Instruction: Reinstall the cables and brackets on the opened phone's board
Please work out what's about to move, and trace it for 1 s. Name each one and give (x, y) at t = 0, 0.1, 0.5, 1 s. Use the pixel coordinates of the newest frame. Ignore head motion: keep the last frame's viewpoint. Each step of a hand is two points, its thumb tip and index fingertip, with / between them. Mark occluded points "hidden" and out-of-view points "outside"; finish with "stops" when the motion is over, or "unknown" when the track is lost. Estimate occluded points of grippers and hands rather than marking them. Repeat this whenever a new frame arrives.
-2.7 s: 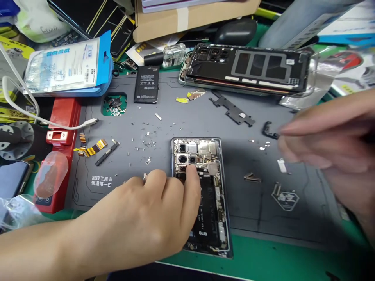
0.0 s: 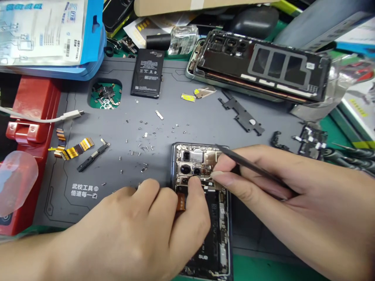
black plastic spudger: (257, 169) (256, 165) (252, 170) (243, 169)

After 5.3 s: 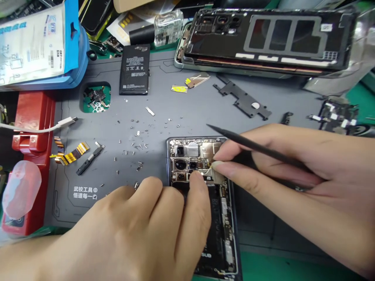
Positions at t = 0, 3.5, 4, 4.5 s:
black plastic spudger: (259, 148) (294, 111) (248, 151) (251, 140)
left hand: (177, 214)/(198, 179) (185, 205)/(207, 175) (184, 207)/(204, 176) (180, 206)/(207, 176)
right hand: (227, 159)/(225, 152) (256, 156)/(229, 157) (220, 166)/(220, 172) unknown

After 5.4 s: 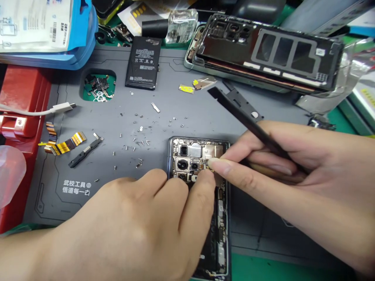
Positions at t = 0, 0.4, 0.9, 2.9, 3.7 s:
black plastic spudger: (257, 130) (253, 131) (249, 130) (250, 121) (249, 129)
right hand: (212, 165)/(227, 160) (211, 147)/(227, 151) (214, 148)/(229, 154) (219, 161)/(235, 161) (221, 150)/(235, 157)

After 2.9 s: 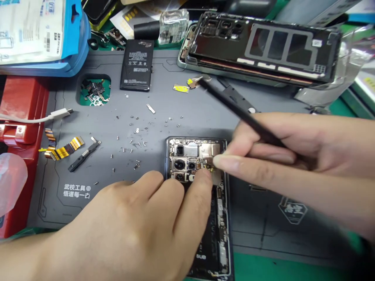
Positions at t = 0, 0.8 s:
black plastic spudger: (246, 118) (245, 126)
right hand: (217, 160)/(234, 159) (217, 149)/(233, 155)

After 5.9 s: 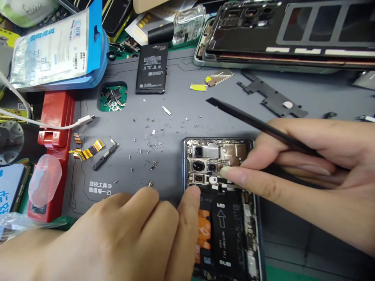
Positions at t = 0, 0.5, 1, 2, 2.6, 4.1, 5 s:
black plastic spudger: hidden hidden (352, 103) (286, 135) (285, 130) (281, 129) (269, 132)
left hand: (172, 224)/(191, 196) (180, 240)/(210, 206) (220, 250)/(231, 202) (213, 233)/(236, 198) (234, 253)/(236, 202) (221, 235)/(233, 194) (232, 243)/(225, 197)

